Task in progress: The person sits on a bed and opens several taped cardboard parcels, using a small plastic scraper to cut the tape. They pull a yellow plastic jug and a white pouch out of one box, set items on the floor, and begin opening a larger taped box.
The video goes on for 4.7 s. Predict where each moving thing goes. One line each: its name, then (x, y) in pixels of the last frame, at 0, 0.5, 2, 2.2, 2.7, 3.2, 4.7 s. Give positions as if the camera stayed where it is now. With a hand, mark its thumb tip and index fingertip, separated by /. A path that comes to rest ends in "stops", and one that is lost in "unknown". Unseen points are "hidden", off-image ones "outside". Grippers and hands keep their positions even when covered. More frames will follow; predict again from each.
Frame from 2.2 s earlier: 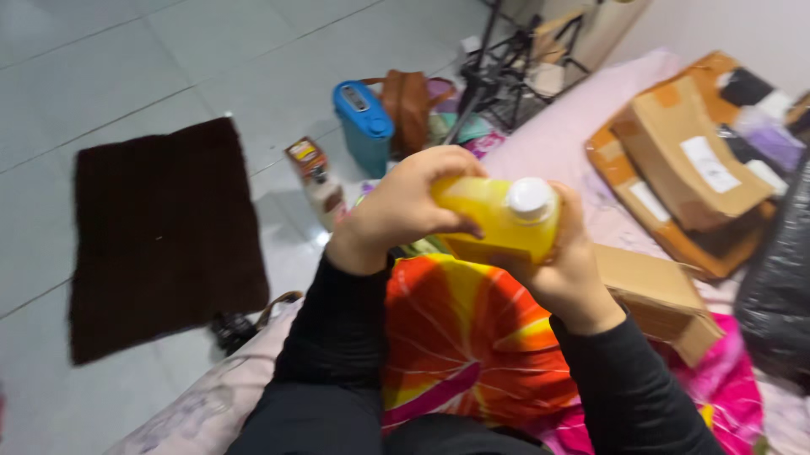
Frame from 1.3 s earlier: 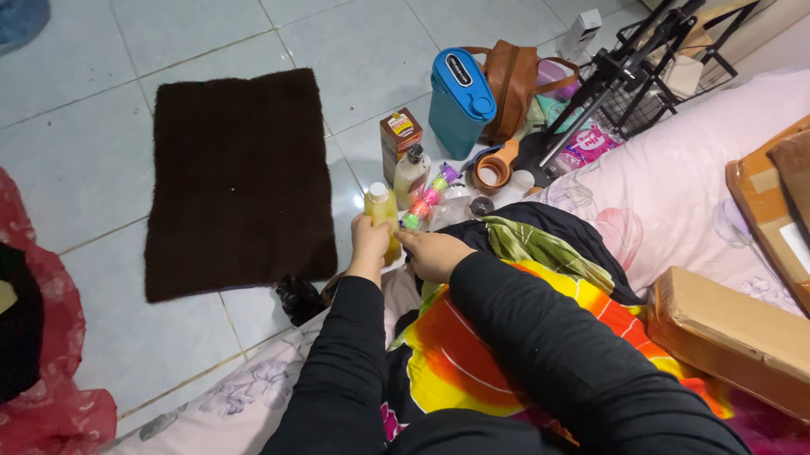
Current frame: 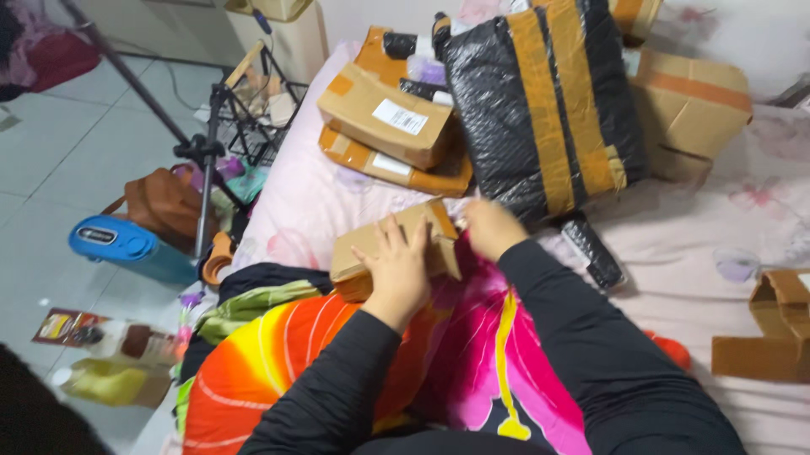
small taped cardboard box: (386, 250) (344, 222) (381, 250) (385, 247) (369, 246) (373, 252) (406, 265)
small cream plastic scraper: hidden (439, 230) (410, 229) (406, 232) (414, 232) (422, 256) (387, 242)
left hand: (417, 271)/(420, 215) (316, 216)/(307, 201) (408, 303)/(329, 234) (394, 295)/(350, 219) (377, 278)/(322, 208) (375, 282)/(323, 212) (406, 268)/(363, 212)
right hand: (460, 213)/(458, 211) (428, 235)/(431, 227) (404, 237)/(399, 234) (405, 242)/(398, 239) (411, 243)/(403, 228) (427, 264)/(414, 246) (399, 248)/(387, 236)

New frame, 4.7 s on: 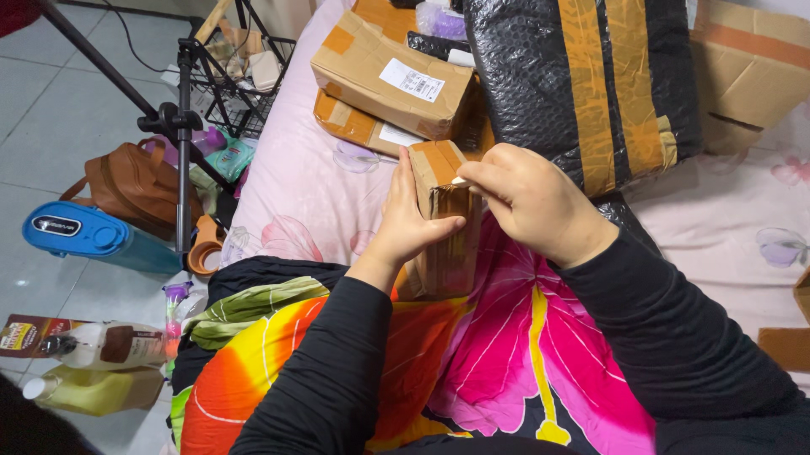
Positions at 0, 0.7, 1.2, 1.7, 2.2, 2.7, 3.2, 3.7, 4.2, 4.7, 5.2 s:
small taped cardboard box: (443, 221) (444, 227) (430, 234) (440, 240) (438, 241) (441, 246) (427, 238) (448, 203) (445, 200) (405, 237) (410, 239)
small cream plastic scraper: (462, 182) (470, 182) (466, 186) (462, 191) (461, 193) (463, 193) (491, 178) (516, 164) (528, 155) (501, 208) (490, 217)
left hand: (461, 224)/(396, 146) (457, 223)/(400, 150) (443, 220)/(407, 162) (453, 227)/(404, 159) (453, 229)/(405, 161) (458, 228)/(420, 162) (442, 222)/(393, 159) (485, 250)/(390, 186) (451, 230)/(406, 165) (446, 240)/(428, 191) (450, 248)/(431, 203)
right hand: (480, 191)/(463, 171) (486, 200)/(459, 178) (551, 189)/(528, 177) (478, 198)/(462, 179) (482, 205)/(462, 185) (483, 204)/(462, 184) (559, 184)/(554, 177) (518, 161)/(516, 148) (527, 151)/(522, 137) (482, 207)/(490, 201) (473, 218)/(482, 212)

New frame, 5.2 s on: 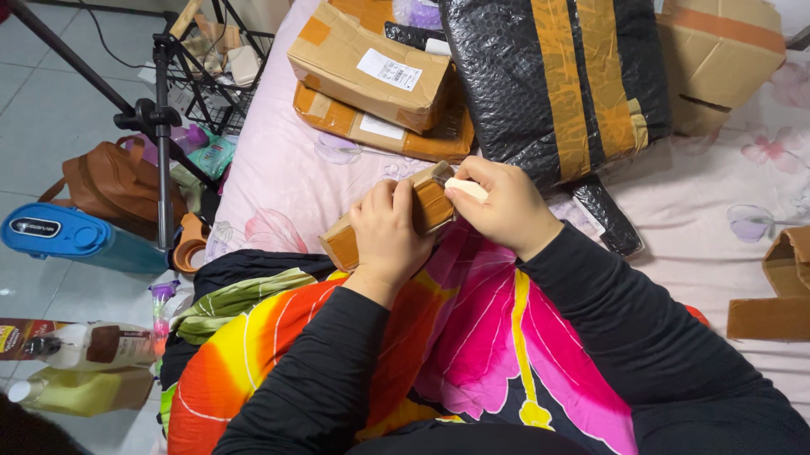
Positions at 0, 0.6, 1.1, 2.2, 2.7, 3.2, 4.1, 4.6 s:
small taped cardboard box: (390, 217) (390, 223) (439, 187) (431, 210) (421, 202) (388, 182) (428, 208) (400, 191)
small cream plastic scraper: (467, 190) (474, 217) (495, 171) (470, 186) hidden hidden (458, 204) hidden
left hand: (431, 225)/(409, 180) (423, 227)/(411, 188) (470, 233)/(416, 189) (466, 264)/(417, 180) (464, 254)/(418, 175) (419, 207)/(340, 146) (456, 258)/(406, 176) (422, 223)/(354, 152)
right hand: (450, 190)/(459, 185) (462, 216)/(471, 216) (501, 157)/(491, 161) (457, 188)/(465, 178) (451, 198)/(457, 193) (497, 221)/(504, 218) (452, 208)/(460, 197) (516, 231)/(524, 227)

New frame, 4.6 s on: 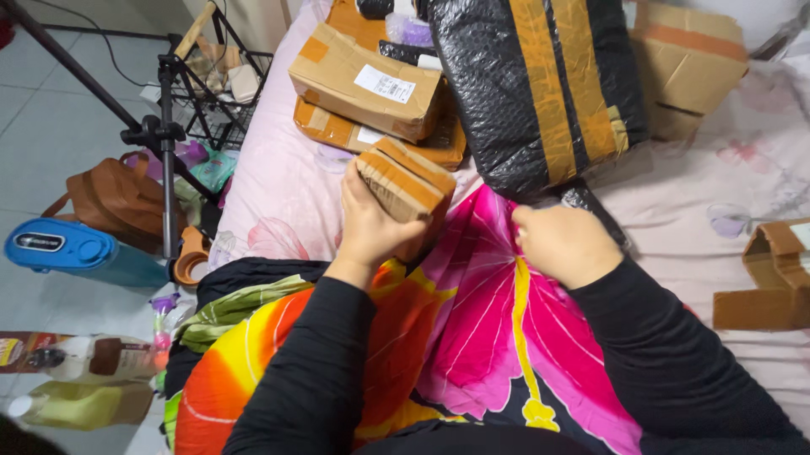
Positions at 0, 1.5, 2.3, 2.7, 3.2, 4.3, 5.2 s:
small taped cardboard box: (405, 192) (419, 226) (424, 197) (415, 212) (433, 220) (400, 178) (411, 180)
small cream plastic scraper: hidden (438, 252) (476, 233) (466, 235) (499, 221) (482, 199) (483, 205)
left hand: (426, 222)/(360, 156) (398, 217)/(379, 180) (379, 190)/(368, 184) (387, 215)/(362, 198) (381, 246)/(383, 210) (359, 181)/(394, 169) (407, 205)/(415, 194)
right hand: (516, 227)/(523, 223) (444, 253)/(425, 238) (477, 228)/(470, 222) (472, 238)/(467, 229) (506, 230)/(492, 216) (459, 210)/(462, 209) (468, 198)/(487, 196)

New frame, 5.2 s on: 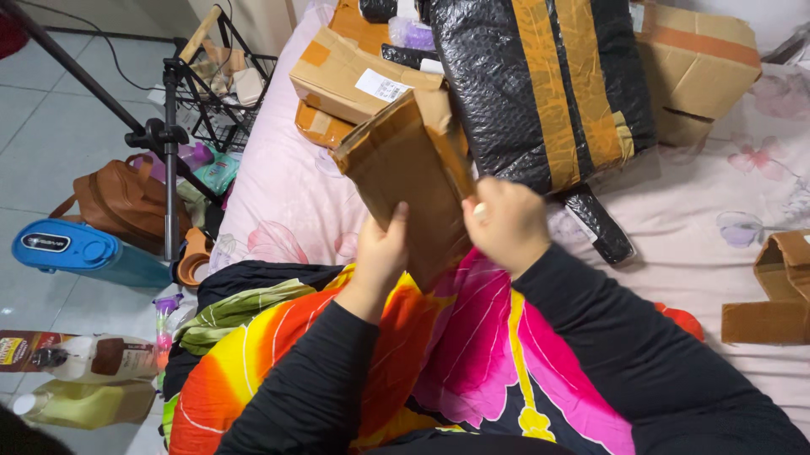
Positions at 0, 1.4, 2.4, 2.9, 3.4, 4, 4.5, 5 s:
small taped cardboard box: (408, 183) (444, 182) (416, 169) (381, 199) (379, 192) (344, 193) (329, 196) (562, 177)
small cream plastic scraper: (480, 210) hidden (525, 207) (500, 228) (475, 248) hidden hidden (638, 330)
left hand: (403, 209)/(412, 198) (362, 185)/(404, 178) (351, 188)/(376, 169) (367, 196)/(381, 179) (391, 207)/(386, 185) (367, 206)/(383, 187) (313, 200)/(356, 216) (566, 272)/(555, 249)
right hand: (464, 203)/(483, 201) (505, 199)/(485, 196) (482, 201)/(491, 169) (472, 270)/(419, 248) (442, 250)/(442, 218) (410, 287)/(405, 247) (384, 297)/(400, 290) (607, 317)/(601, 306)

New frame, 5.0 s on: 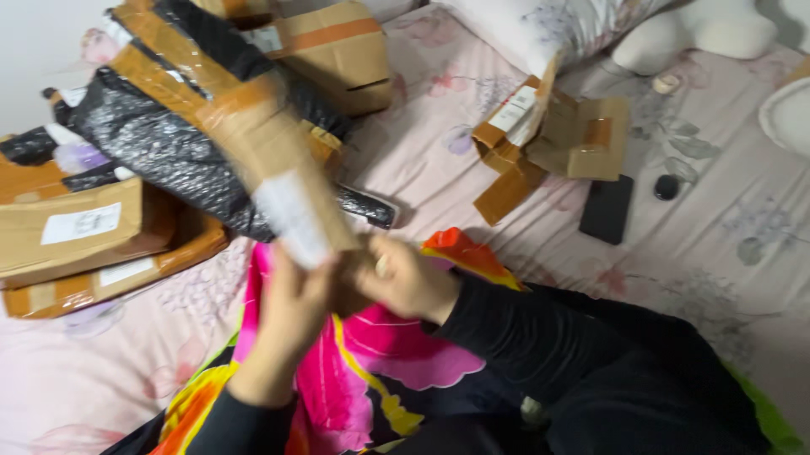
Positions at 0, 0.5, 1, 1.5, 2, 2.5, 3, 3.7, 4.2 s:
small taped cardboard box: (285, 183) (621, 84) (554, 132) (567, 153) (550, 161) (550, 161) hidden hidden hidden
small cream plastic scraper: (382, 265) (463, 230) (526, 203) (576, 181) (548, 176) (194, 221) hidden hidden hidden
tan cardboard parcel with white label: (76, 230) (76, 230) (76, 230) (76, 230) (76, 230) (76, 230) (83, 223) (74, 258) (81, 259)
left hand: (327, 256)/(315, 242) (501, 236)/(484, 224) (497, 246)/(489, 238) (483, 245)/(477, 241) (435, 231)/(435, 226) (140, 285)/(156, 279) (78, 300)/(81, 294) (63, 307)/(76, 309) (62, 307)/(55, 303)
right hand: (351, 274)/(350, 267) (592, 140)/(598, 122) (547, 144)/(573, 131) (563, 156)/(588, 158) (520, 159)/(541, 138) (161, 237)/(154, 234) (68, 205)/(106, 219) (67, 329)/(106, 335) (69, 274)/(120, 254)

